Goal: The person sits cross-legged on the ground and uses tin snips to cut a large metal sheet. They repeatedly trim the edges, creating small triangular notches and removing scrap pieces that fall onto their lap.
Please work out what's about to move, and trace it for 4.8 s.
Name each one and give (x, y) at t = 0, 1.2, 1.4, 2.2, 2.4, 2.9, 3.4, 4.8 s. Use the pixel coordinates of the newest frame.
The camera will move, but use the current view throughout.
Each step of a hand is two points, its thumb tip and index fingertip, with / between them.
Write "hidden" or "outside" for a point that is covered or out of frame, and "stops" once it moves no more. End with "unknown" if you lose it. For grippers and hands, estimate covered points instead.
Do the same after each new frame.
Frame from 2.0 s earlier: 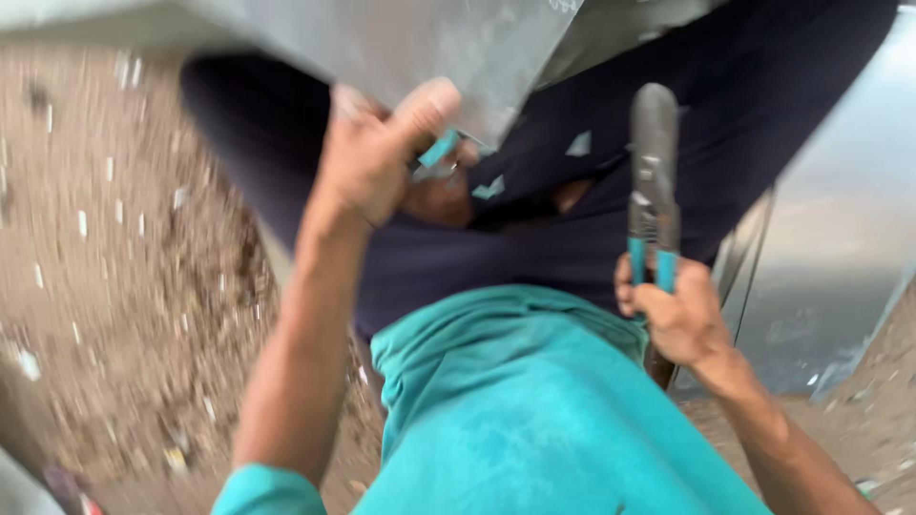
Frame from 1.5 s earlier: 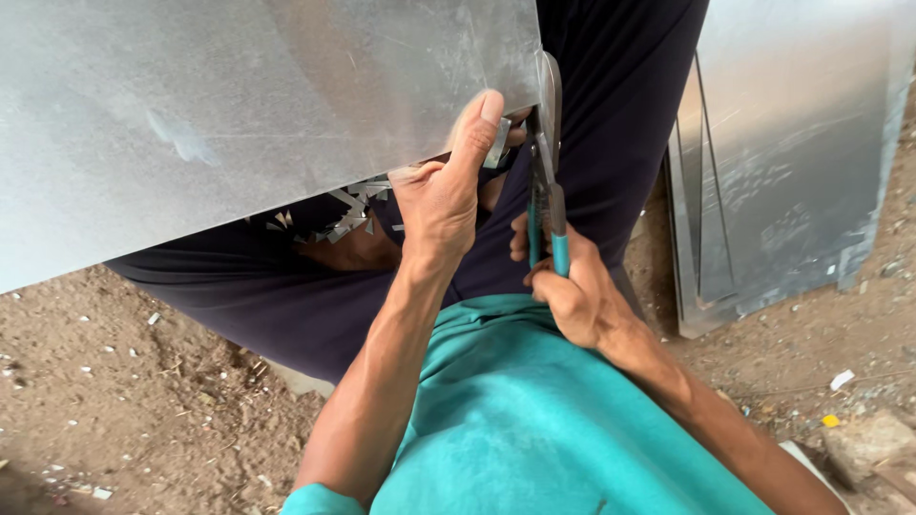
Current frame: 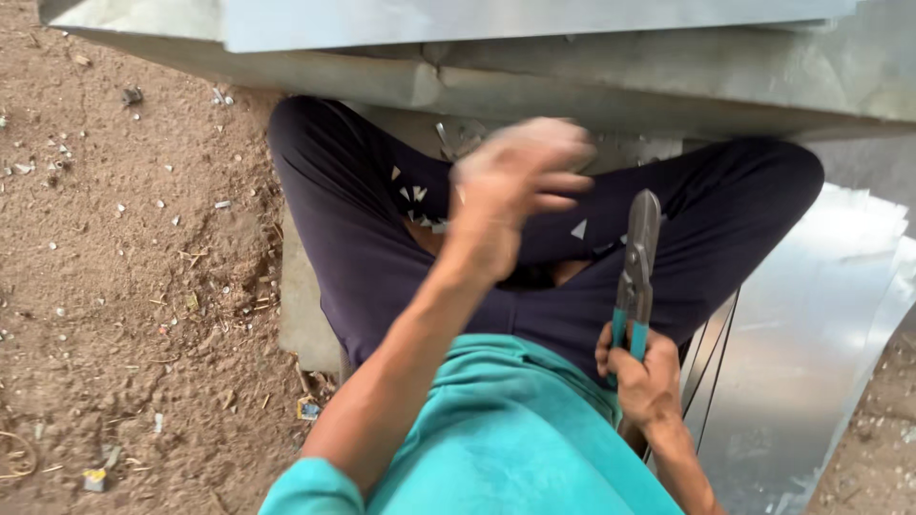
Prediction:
tin snips with teal handles: (634, 279) (544, 230) (558, 241) (600, 254) (597, 256) (601, 248) (606, 239) (580, 206)
large metal sheet: (522, 17) (530, 100) (506, 111) (474, 146) (465, 149) (464, 159) (451, 143) (492, 124)
left hand: (533, 134)/(544, 123) (418, 98)/(417, 146) (409, 108)/(420, 163) (576, 185)/(577, 176) (572, 184)/(574, 176) (564, 201)/(570, 193) (545, 180)/(547, 178) (458, 192)/(432, 150)
right hand: (612, 351)/(598, 343) (557, 305)/(549, 305) (588, 308)/(586, 307) (572, 333)/(560, 278) (573, 332)/(559, 295) (568, 319)/(553, 296) (593, 293)/(581, 292) (626, 270)/(606, 268)

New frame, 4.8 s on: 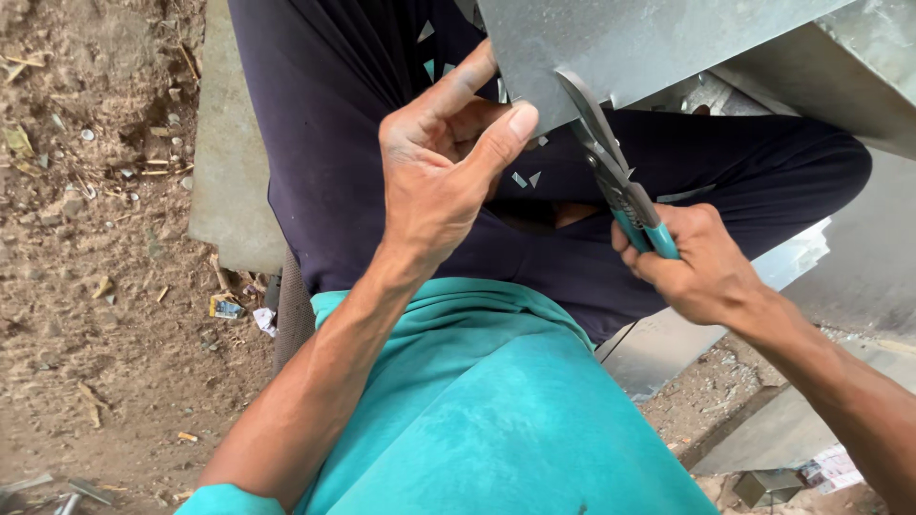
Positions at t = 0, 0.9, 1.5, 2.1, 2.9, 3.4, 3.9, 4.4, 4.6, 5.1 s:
tin snips with teal handles: (618, 175) (609, 222) (646, 290) (632, 262) (618, 262) (569, 265) (555, 229) (575, 289) (571, 249) (593, 275)
large metal sheet: (630, 43) (634, 79) (566, 49) (546, 49) (542, 79) (639, 148) (669, 158) (763, 138) (728, 217) (697, 343)
left hand: (532, 121)/(508, 40) (595, 143)/(600, 83) (583, 132)/(602, 120) (671, 192)/(659, 183) (684, 192)/(664, 183) (565, 132)/(563, 111) (581, 150)/(531, 125) (784, 245)/(789, 186) (715, 370)/(719, 340) (691, 427)/(704, 400)
right hand: (645, 263)/(618, 252) (602, 311)/(585, 287) (605, 348)/(595, 333) (589, 329)/(575, 287) (580, 324)/(566, 306) (571, 353)/(545, 318) (557, 312)/(541, 291) (551, 351)/(541, 343) (541, 334)/(532, 324) (558, 339)/(543, 328)

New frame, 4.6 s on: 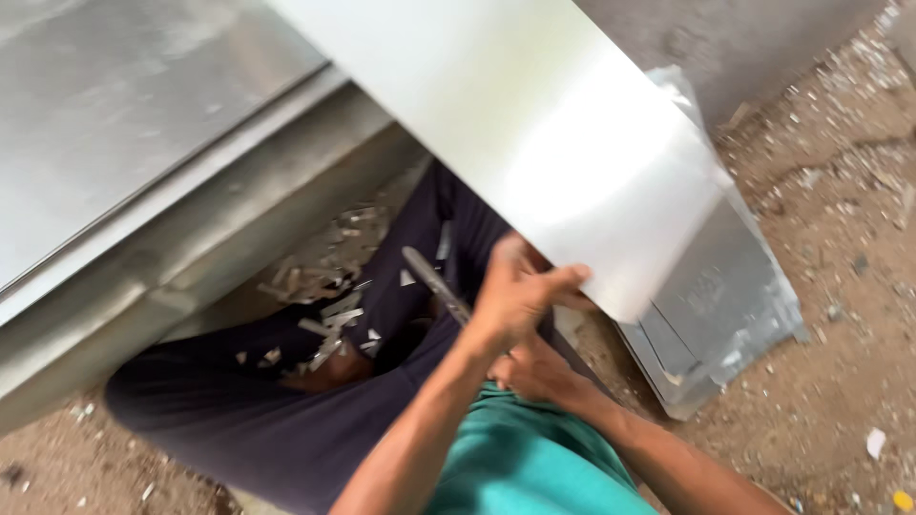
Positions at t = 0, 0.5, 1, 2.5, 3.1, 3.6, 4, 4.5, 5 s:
tin snips with teal handles: (447, 296) (475, 292) (465, 286) (399, 295) (423, 278) (427, 272) (444, 254) (453, 270) (431, 260)
large metal sheet: (530, 129) (570, 207) stops
large metal sheet: (122, 107) (122, 107) (254, 141) (302, 217) (264, 301) (269, 308) (208, 307) (196, 301) (289, 256)
left hand: (580, 267)/(574, 235) (652, 313)/(646, 275) (213, 251)/(202, 245) (213, 277)/(257, 309) (340, 258)/(351, 244) (347, 262)/(357, 247) (273, 262)/(283, 260) (248, 280)/(265, 276) (368, 224)/(381, 218)
right hand: (492, 367)/(493, 362) (504, 358)/(494, 359) (495, 345)/(487, 347) (445, 345)/(447, 346) (446, 369)/(426, 324) (449, 350)/(442, 335) (494, 284)/(502, 279) (475, 344)/(465, 340) (442, 346)/(429, 332)

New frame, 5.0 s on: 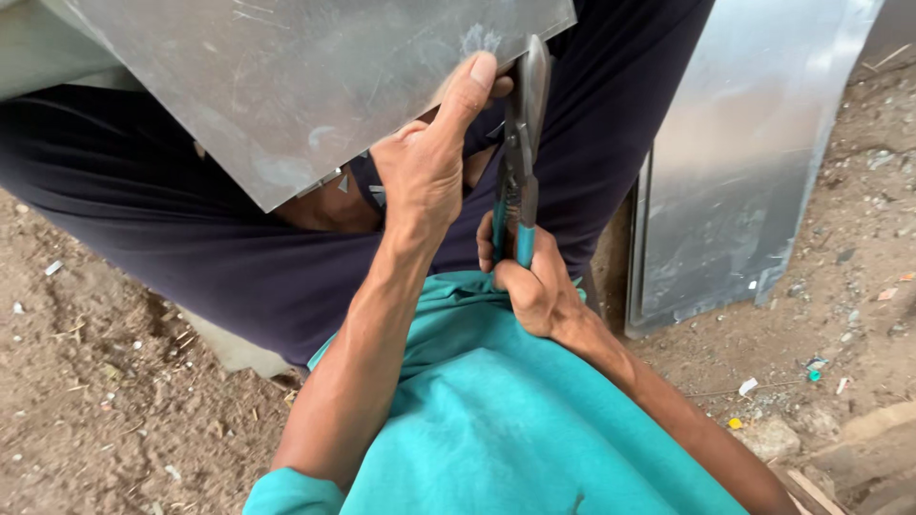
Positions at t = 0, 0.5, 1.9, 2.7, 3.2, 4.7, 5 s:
tin snips with teal handles: (521, 157) (517, 165) (583, 198) (420, 218) (486, 208) (477, 145) (515, 149)
large metal sheet: (315, 74) (333, 86) (314, 81) (411, 96) (379, 46) outside (280, 60)
left hand: (478, 79)/(483, 72) (465, 81)/(477, 74) (393, 172)/(388, 160) (294, 205)/(243, 207) (130, 1)/(202, 89) (289, 214)/(253, 233) (102, 133)/(184, 152)
right hand: (504, 274)/(485, 248) (499, 281)/(477, 261) (614, 290)/(589, 258) (490, 305)/(460, 281) (541, 287)/(536, 279) (558, 201)/(555, 171) (626, 185)/(636, 188)

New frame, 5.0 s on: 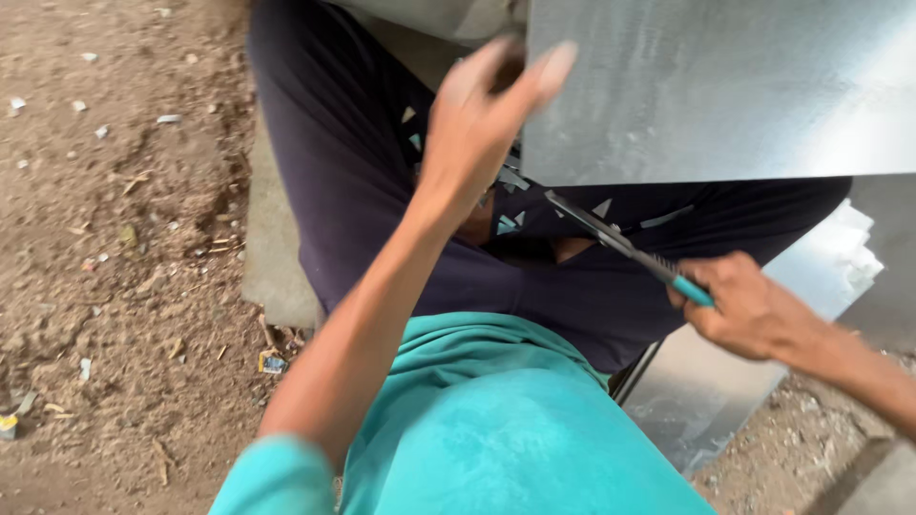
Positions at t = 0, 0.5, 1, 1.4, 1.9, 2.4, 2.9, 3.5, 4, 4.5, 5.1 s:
tin snips with teal handles: (615, 239) (646, 290) (600, 250) (598, 250) (659, 287) (655, 251) (611, 308) (598, 212) (607, 216) (611, 219) (651, 265)
large metal sheet: (723, 86) (726, 94) (684, 133) (665, 139) (605, 52) (574, 58) (634, 105) (646, 74) (651, 66) (666, 75) (645, 73)
left hand: (580, 48)/(536, 88) (698, 127)/(682, 169) (618, 161)/(620, 146) (605, 134)/(581, 148) (671, 152)/(650, 171) (683, 177)/(672, 167) (623, 74)/(592, 84) (562, 143)/(558, 141) (560, 154)/(554, 156) (576, 160)/(564, 162) (642, 104)/(618, 104)
right hand: (688, 304)/(690, 311) (636, 357)/(624, 353) (590, 329)/(572, 301) (588, 319)/(576, 315) (621, 353)/(604, 320) (626, 318)/(610, 306) (622, 374)/(605, 363) (617, 308)/(579, 239) (620, 284)/(605, 277) (632, 280)/(622, 275) (624, 337)/(606, 317)

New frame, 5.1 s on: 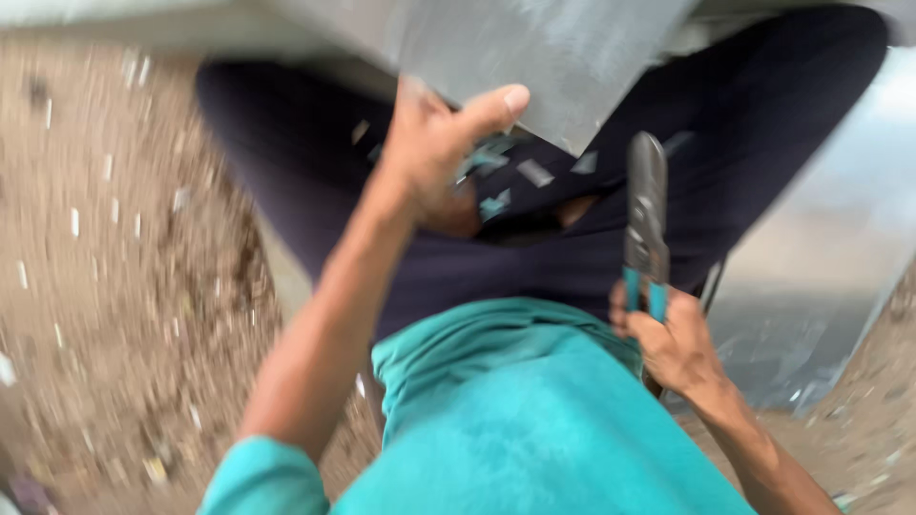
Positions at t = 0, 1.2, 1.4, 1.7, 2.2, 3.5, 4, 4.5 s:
tin snips with teal handles: (646, 232) (597, 239) (581, 215) (584, 193) (581, 235) (572, 183) (633, 238) (541, 248)
large metal sheet: (515, 57) (413, 50) (401, 55) (394, 65) (374, 58) (366, 81) outside outside
left hand: (519, 99)/(508, 96) (580, 118)/(559, 103) (585, 120)/(569, 107) (582, 124)/(575, 115) (613, 134)/(588, 127) (421, 197)/(376, 158) (368, 98)/(386, 108) outside
right hand: (634, 324)/(611, 304) (591, 333)/(563, 276) (575, 314)/(547, 266) (573, 292)/(552, 250) (579, 317)/(563, 302) (630, 253)/(612, 227) (669, 302)/(667, 297) (560, 328)/(540, 326)

